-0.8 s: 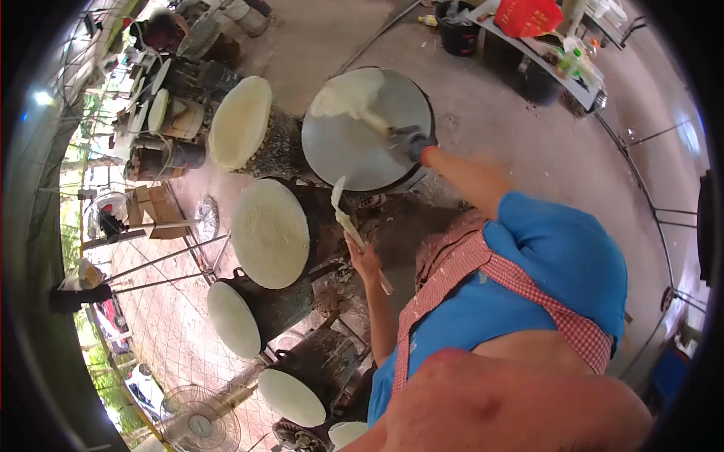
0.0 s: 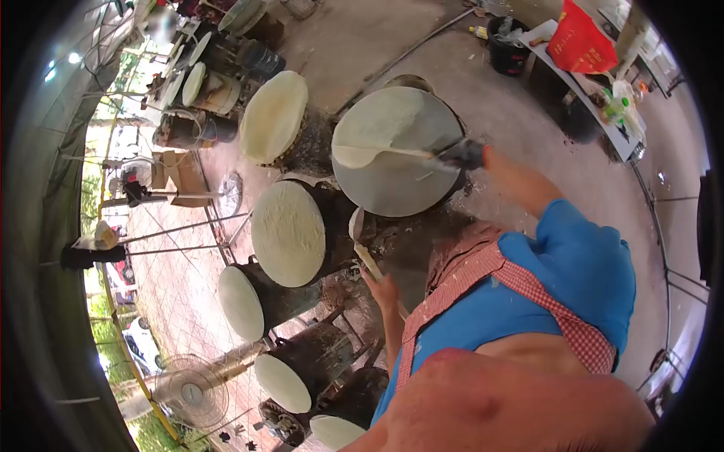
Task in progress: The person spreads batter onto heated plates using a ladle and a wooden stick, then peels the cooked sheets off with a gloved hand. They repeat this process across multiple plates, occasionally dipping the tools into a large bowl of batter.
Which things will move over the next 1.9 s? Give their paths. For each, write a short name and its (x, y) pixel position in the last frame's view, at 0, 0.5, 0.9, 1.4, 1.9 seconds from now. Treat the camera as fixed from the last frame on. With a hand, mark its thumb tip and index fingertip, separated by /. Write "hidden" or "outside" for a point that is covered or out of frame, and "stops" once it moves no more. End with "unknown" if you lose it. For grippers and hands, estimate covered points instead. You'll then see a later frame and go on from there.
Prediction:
flat wooden spreading stick: (398, 153) (394, 105) (392, 114) (367, 154) (378, 178)
ladle with wooden handle: (368, 259) (389, 293) (395, 309) (403, 319) (412, 334)
left hand: (389, 276)/(365, 266) (411, 302)/(396, 296) (415, 313)/(406, 310) (422, 319)/(419, 323) (430, 334)/(427, 337)
right hand: (447, 142)/(445, 140) (432, 121)/(429, 123) (417, 114)/(415, 116) (415, 120)/(413, 121) (421, 128)/(418, 130)

